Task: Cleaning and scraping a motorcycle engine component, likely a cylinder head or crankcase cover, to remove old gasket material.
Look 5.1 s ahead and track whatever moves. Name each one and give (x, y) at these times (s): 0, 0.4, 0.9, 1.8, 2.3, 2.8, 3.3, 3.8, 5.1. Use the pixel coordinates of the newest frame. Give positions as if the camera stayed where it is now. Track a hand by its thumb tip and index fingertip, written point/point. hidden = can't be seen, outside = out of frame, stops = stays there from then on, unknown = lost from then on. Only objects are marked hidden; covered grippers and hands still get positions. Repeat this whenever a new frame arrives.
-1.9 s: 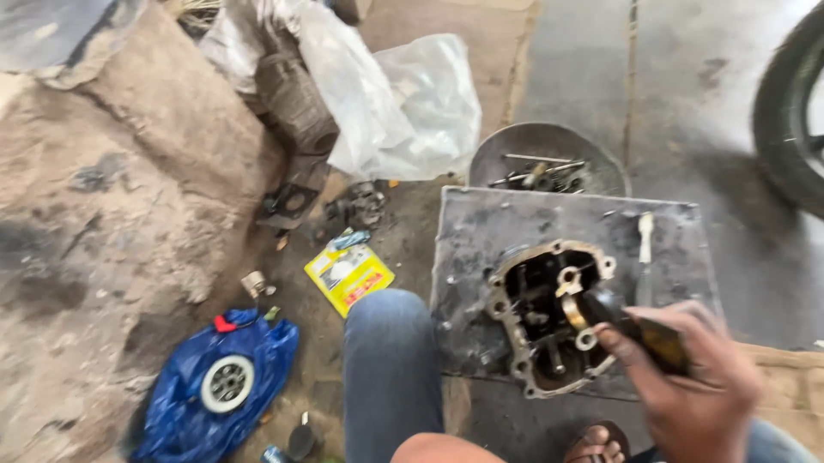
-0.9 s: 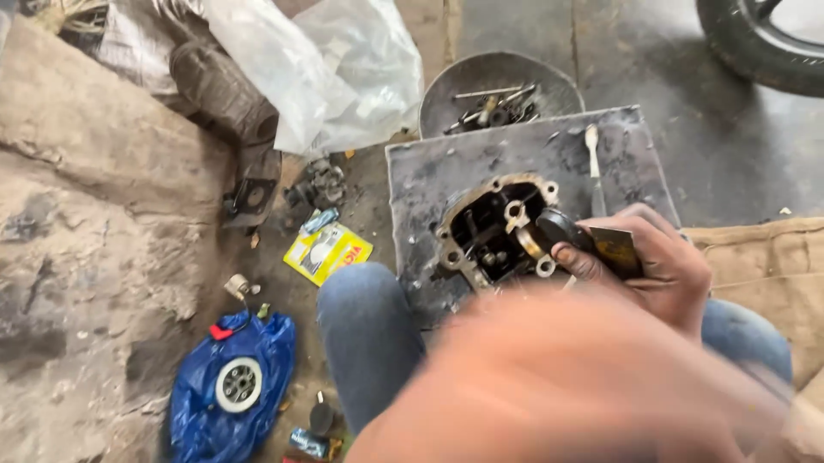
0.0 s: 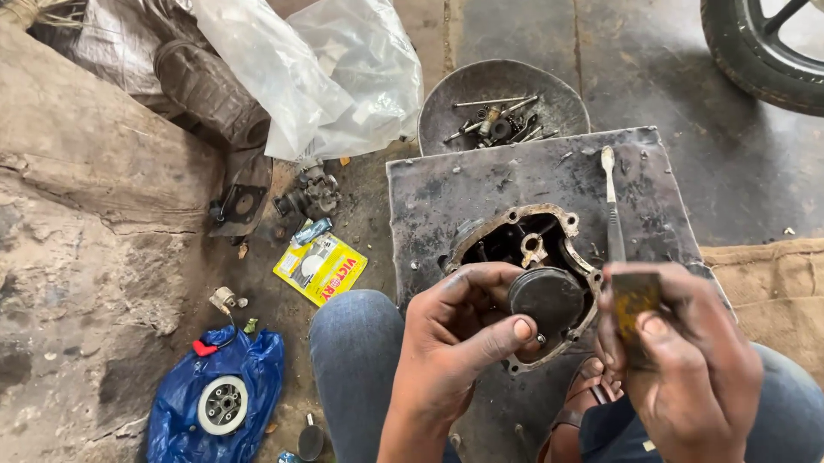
metal cylinder head cover: (521, 268) (521, 268) (521, 268) (521, 268) (521, 268) (521, 268) (521, 268) (528, 290) (537, 288)
round black cap: (546, 300) (550, 303) (548, 301) (553, 317) (445, 278) (417, 278) (419, 271) (420, 263) (420, 263)
flat yellow-marked scraper blade: (636, 309) (610, 309) (575, 291) (591, 299) (734, 250) (709, 250) (715, 259) (640, 266) (605, 286)
left hand: (526, 324)/(522, 279) (536, 330)/(531, 281) (543, 332)/(533, 292) (536, 346)/(522, 313) (437, 304)/(423, 273) (430, 282)/(422, 259) (448, 283)/(432, 251) (493, 317)/(476, 293) (487, 284)/(466, 259)
right hand: (635, 313)/(618, 278) (603, 311)/(624, 291) (584, 309)/(597, 288) (603, 323)/(613, 314) (726, 296)/(724, 284) (713, 310)/(691, 301) (711, 286)/(701, 280) (651, 281)/(664, 272) (622, 307)/(626, 291)

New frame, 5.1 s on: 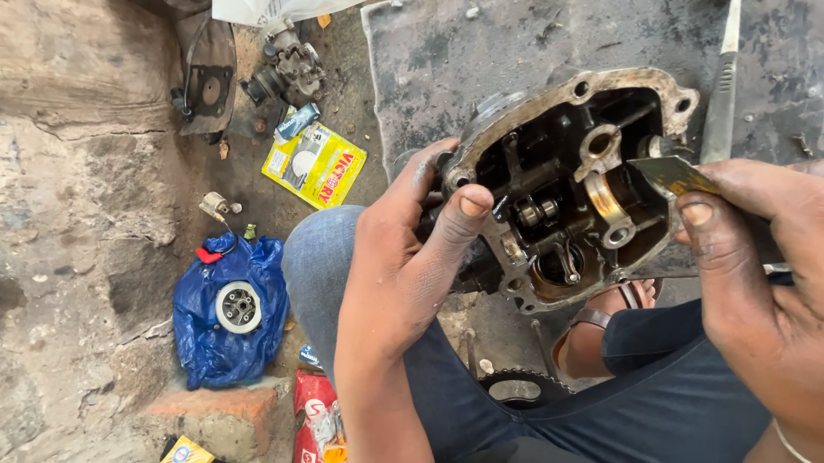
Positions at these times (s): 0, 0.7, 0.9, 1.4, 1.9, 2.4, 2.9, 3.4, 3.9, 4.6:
metal cylinder head cover: (566, 190) (544, 184) (526, 175) (506, 173) (515, 175) (531, 186) (542, 183) (558, 163) stops
flat yellow-marked scraper blade: (676, 181) (562, 300) (548, 289) (524, 283) (530, 285) (538, 284) (546, 275) (558, 262) (564, 249) (648, 247)
left hand: (486, 191)/(462, 152) (502, 180)/(476, 134) (489, 175)/(471, 137) (474, 166)/(442, 112) (479, 165)/(435, 105) (486, 152)/(439, 95) (470, 160)/(430, 108) (462, 188)/(486, 176) (474, 225)/(484, 214) (492, 238)/(466, 195)
right hand: (700, 213)/(713, 187) (580, 302)/(584, 286) (577, 288)/(568, 272) (535, 290)/(540, 276) (532, 297)/(543, 288) (532, 297)/(541, 284) (541, 291)/(543, 281) (550, 276)/(540, 266) (566, 268)/(552, 268) (648, 258)/(656, 239)

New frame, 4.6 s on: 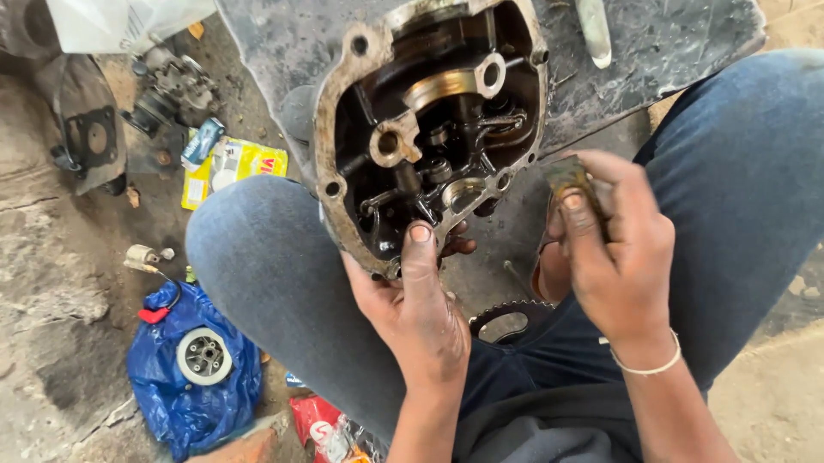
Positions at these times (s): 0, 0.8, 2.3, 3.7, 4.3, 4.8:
metal cylinder head cover: (429, 129) (439, 125) (450, 146) (468, 105) (465, 86) (461, 102)
flat yellow-marked scraper blade: (569, 183) (541, 163) (528, 198) (617, 187) (545, 192) (493, 216)
left hand: (412, 228)/(378, 195) (433, 216)/(419, 198) (452, 240)/(433, 222) (381, 215)/(397, 214) (415, 153)/(352, 90) (393, 257)/(324, 158)
right hand: (573, 193)/(573, 172) (568, 157)/(561, 144) (531, 212)/(517, 208) (627, 181)/(624, 181) (545, 203)/(547, 183) (528, 209)/(519, 185)

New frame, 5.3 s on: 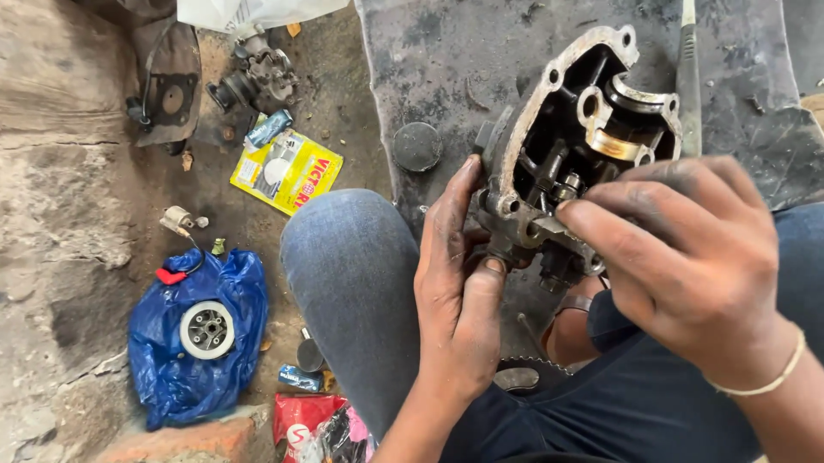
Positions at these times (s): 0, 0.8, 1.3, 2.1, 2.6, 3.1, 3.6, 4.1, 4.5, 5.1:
metal cylinder head cover: (579, 148) (555, 159) (567, 153) (558, 180) (574, 168) (594, 166) (568, 183) (575, 188) (561, 176) (556, 190)
flat yellow-marked scraper blade: (551, 226) hidden hidden hidden hidden (541, 254) (551, 274) (559, 292) (539, 315) (540, 311)
left hand: (487, 268)/(464, 167) (490, 203)/(461, 161) (489, 198)/(465, 128) (467, 224)/(458, 160) (470, 203)/(458, 135) (494, 242)/(457, 156) (504, 286)/(448, 216) (513, 287)/(439, 191) (504, 280)/(434, 182) (503, 286)/(440, 192)
right hand: (597, 219)/(576, 201) (578, 239)/(544, 221) (591, 260)/(554, 206) (557, 278)/(529, 247) (541, 258)/(548, 246) (536, 270)/(522, 284) (544, 298)/(544, 312) (566, 306)/(549, 289) (542, 294)/(522, 291) (532, 297)/(522, 311)

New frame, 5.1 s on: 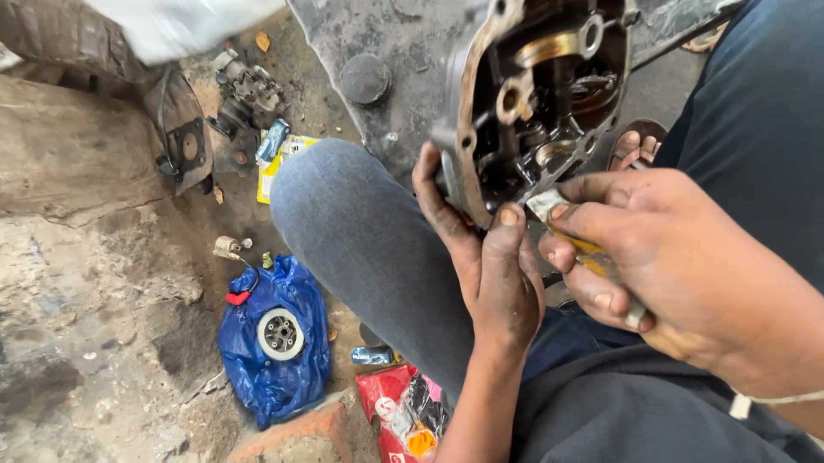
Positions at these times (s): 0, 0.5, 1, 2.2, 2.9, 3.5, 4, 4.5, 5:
metal cylinder head cover: (538, 100) (552, 101) (538, 105) (539, 109) (557, 95) (508, 86) (515, 62) (522, 32) (511, 26)
flat yellow-marked scraper blade: (573, 234) (579, 217) (585, 199) (542, 213) (622, 255) (743, 60) outside outside outside
left hand: (517, 219)/(427, 150) (515, 218)/(436, 148) (506, 214)/(422, 137) (508, 220)/(429, 140) (529, 236)/(461, 150) (450, 169)/(402, 126) (416, 32)/(423, 11) outside outside
right hand: (560, 223)/(554, 241) (560, 262)/(553, 221) (601, 216)/(551, 209) (585, 220)/(570, 205) (605, 212)/(589, 235) (775, 46)/(725, 59) outside outside outside

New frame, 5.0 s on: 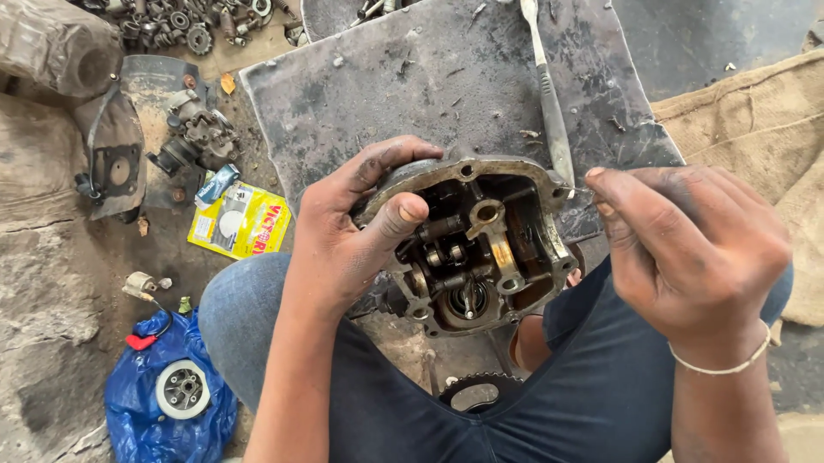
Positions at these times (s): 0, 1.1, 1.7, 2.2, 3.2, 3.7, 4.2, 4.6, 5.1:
metal cylinder head cover: (474, 242) (460, 232) (465, 237) (481, 268) (534, 328) (511, 292) (501, 289) stops
flat yellow-marked scraper blade: (582, 190) (562, 170) (570, 162) (579, 227) (709, 306) (640, 207) (626, 205) (633, 214) (641, 225)
left hand: (428, 207)/(427, 159) (438, 186)/(419, 140) (441, 191)/(414, 148) (457, 246)/(418, 196) (497, 317)/(461, 276) (486, 232)/(468, 184) (481, 228)/(465, 186) (486, 228)/(471, 185) (498, 233)/(478, 189)
right hand: (605, 185)/(601, 168) (615, 192)/(581, 153) (576, 182)/(561, 160) (574, 202)/(566, 183) (720, 300)/(696, 297) (660, 198)/(622, 208) (638, 225)/(604, 220) (665, 213)/(619, 213) (674, 241)/(618, 231)

